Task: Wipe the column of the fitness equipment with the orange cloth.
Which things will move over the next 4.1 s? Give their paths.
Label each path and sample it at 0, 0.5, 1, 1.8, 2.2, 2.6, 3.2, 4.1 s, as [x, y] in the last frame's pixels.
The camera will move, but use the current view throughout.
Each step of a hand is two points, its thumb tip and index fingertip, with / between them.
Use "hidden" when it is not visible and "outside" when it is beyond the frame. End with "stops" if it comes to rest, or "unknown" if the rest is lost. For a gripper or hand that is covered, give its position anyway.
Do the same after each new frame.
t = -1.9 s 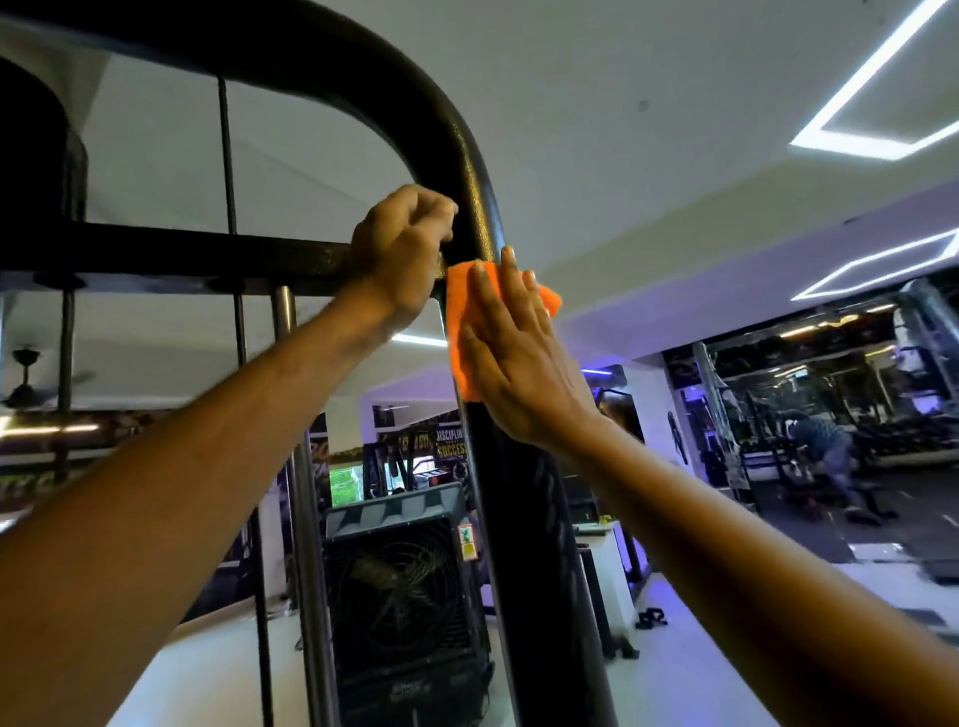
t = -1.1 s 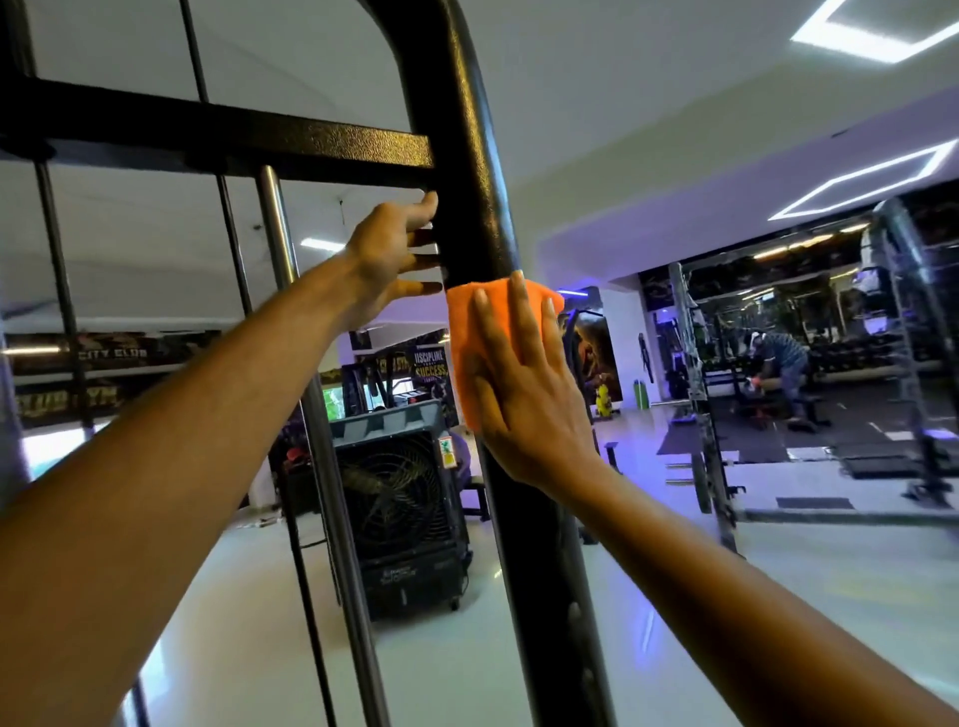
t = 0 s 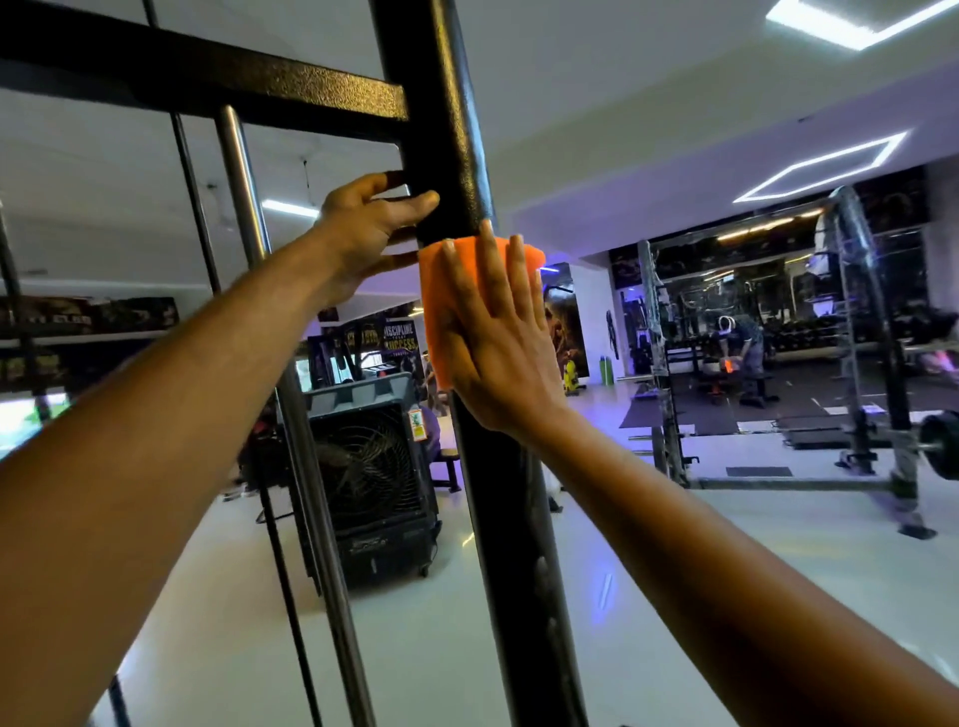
orange cloth: [470, 291] [490, 330] [504, 390] [512, 436] [520, 492] [523, 522] [533, 618] [548, 701]
left hand: [434, 196]/[426, 182] [443, 237]/[438, 233] [456, 303]/[448, 291] [449, 334]/[443, 320] [448, 346]/[442, 335] [459, 385]/[454, 370] [468, 453]/[467, 432] [485, 565]/[484, 542]
right hand: [449, 316]/[467, 243] [461, 357]/[492, 290] [475, 422]/[499, 353] [503, 453]/[524, 384] [505, 512]/[527, 440] [502, 556]/[524, 486] [516, 646]/[539, 575] outside/[557, 664]

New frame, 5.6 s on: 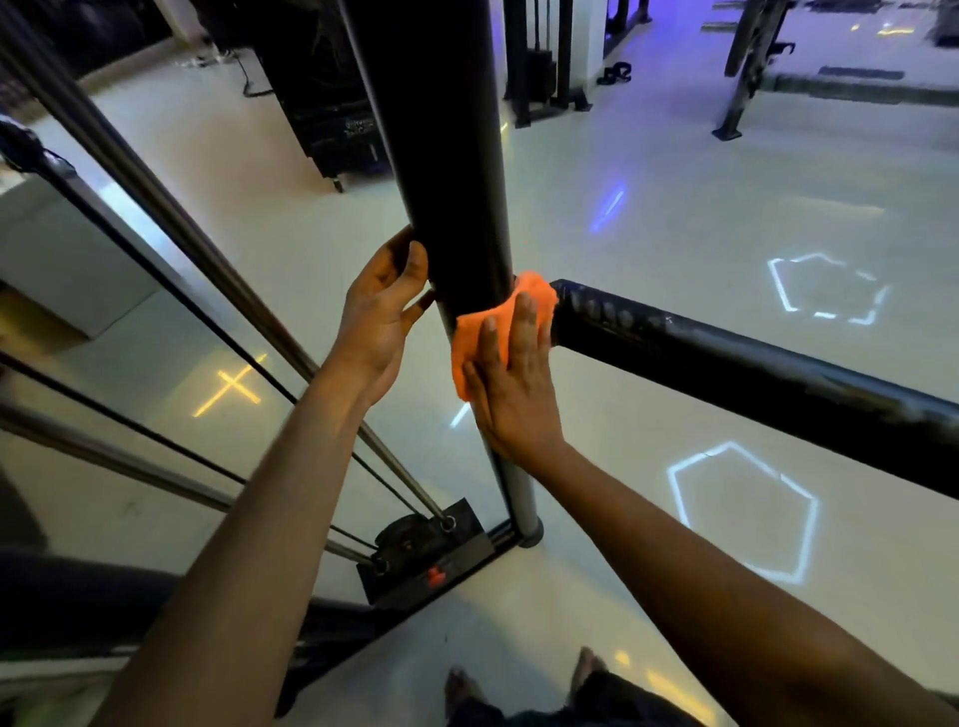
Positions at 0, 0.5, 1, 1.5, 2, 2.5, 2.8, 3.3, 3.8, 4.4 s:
orange cloth: [498, 330] [509, 364] [504, 403] [510, 433] [511, 454] [515, 467] [510, 452] [508, 443] [513, 470] [514, 485]
left hand: [424, 249]/[433, 232] [439, 304]/[449, 288] [448, 337]/[457, 325] [468, 404]/[477, 391] [485, 424]/[492, 418] [476, 438]/[485, 422] [467, 438]/[481, 417] [468, 438]/[480, 416] [479, 452]/[485, 430] [487, 462]/[492, 445]
right hand: [472, 363]/[508, 305] [482, 398]/[507, 351] [482, 433]/[508, 390] [492, 450]/[512, 408] [491, 477]/[514, 433] [502, 493]/[517, 439] [504, 469]/[519, 421] [505, 452]/[524, 420] [505, 486]/[522, 446] [506, 494]/[525, 472]

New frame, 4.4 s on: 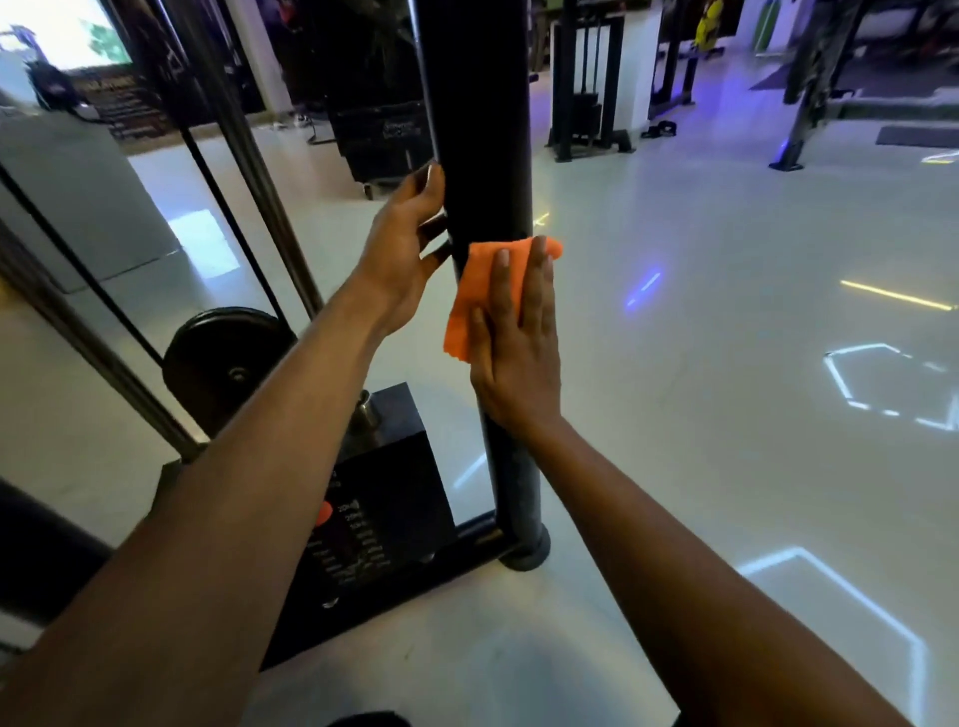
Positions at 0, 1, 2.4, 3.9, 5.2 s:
orange cloth: [494, 291] [508, 410] [507, 437] [516, 455] [518, 512]
left hand: [436, 174]/[456, 168] [467, 324]/[481, 312] [476, 348]/[485, 333] [485, 407]/[490, 394] [494, 463]/[499, 448]
right hand: [478, 312]/[519, 256] [494, 427]/[524, 385] [490, 445]/[523, 413] [503, 472]/[528, 431] [508, 522]/[532, 490]

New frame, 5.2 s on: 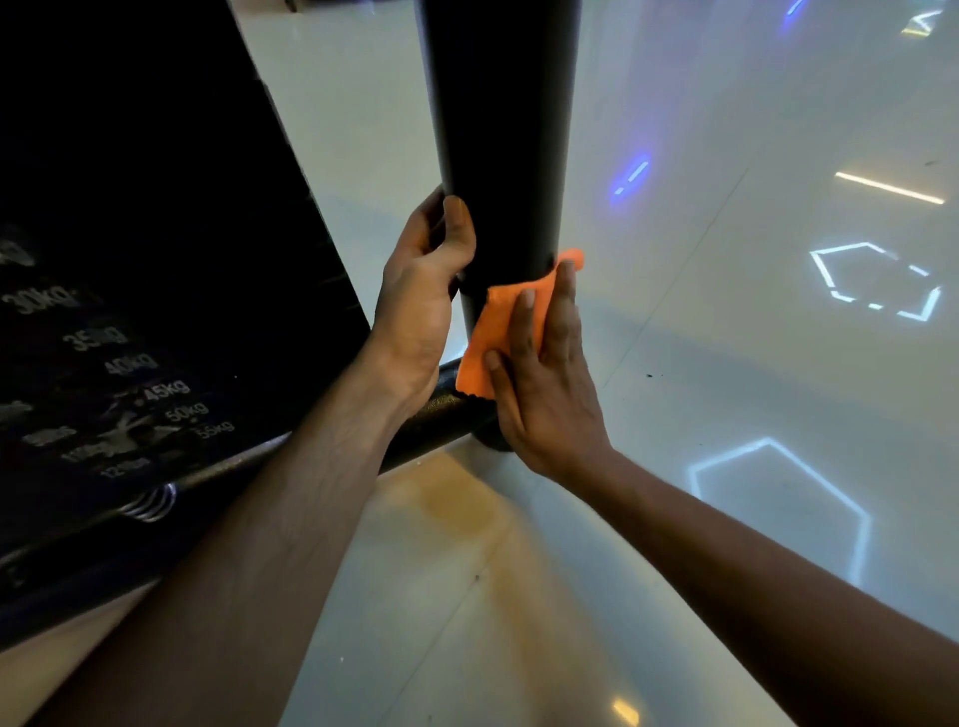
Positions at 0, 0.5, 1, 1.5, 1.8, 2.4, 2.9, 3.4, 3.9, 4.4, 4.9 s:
orange cloth: [509, 327] [513, 341] [509, 349] [517, 375] [520, 389] [521, 387] [523, 376] [513, 369] [539, 371] [708, 529] hidden
left hand: [458, 208]/[469, 194] [460, 243]/[472, 229] [470, 288]/[471, 268] [474, 322]/[470, 303] [469, 324]/[469, 305] [476, 323]/[474, 307] [478, 323]/[475, 308] [473, 328]/[471, 310] [478, 354]/[473, 326] [568, 551]/[561, 481] unknown
right hand: [490, 353]/[541, 274] [502, 366]/[543, 293] [497, 369]/[557, 302] [506, 375]/[566, 325] [505, 403]/[553, 335] [507, 396]/[559, 334] [491, 398]/[543, 341] [491, 377]/[560, 321] [541, 406]/[556, 330] [735, 576]/[686, 450] unknown

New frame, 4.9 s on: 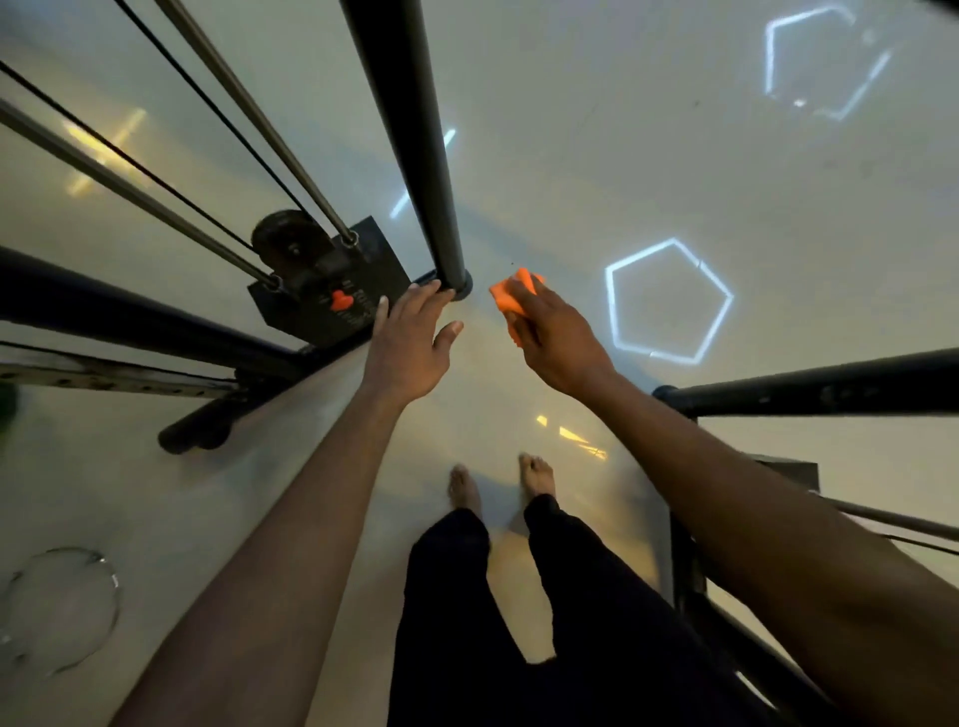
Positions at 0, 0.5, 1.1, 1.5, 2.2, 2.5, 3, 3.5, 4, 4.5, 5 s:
orange cloth: [515, 298] [527, 137] outside outside outside outside outside outside outside outside outside
left hand: [455, 317]/[449, 284] [380, 192]/[381, 125] outside outside unknown
right hand: [513, 315]/[511, 276] [499, 178]/[512, 122] outside outside outside outside outside outside outside outside outside

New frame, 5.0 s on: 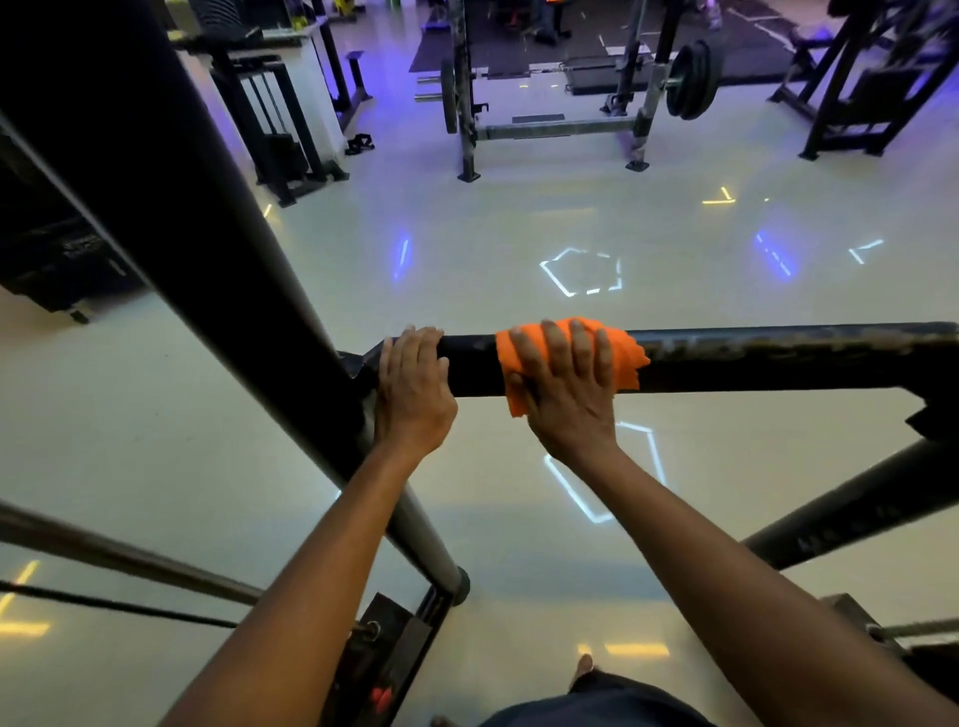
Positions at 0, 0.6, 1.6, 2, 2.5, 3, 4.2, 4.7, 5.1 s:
orange cloth: [568, 357] [575, 349] [584, 353] [611, 354] [654, 352] [681, 351] [690, 353] [684, 359] [726, 353]
left hand: [436, 364]/[433, 339] [453, 356]/[457, 334] [489, 366]/[486, 333] [513, 366]/[504, 335] [545, 358]/[543, 329] [586, 367]/[579, 331] [561, 357]/[574, 325] [559, 359]/[573, 327] [579, 362]/[582, 328]
right hand: [523, 366]/[529, 324] [516, 363]/[521, 321] [529, 360]/[542, 326] [558, 361]/[575, 324] [599, 361]/[605, 325] [626, 362]/[628, 325] [634, 364]/[656, 326] [631, 364]/[664, 330] [679, 361]/[701, 324]

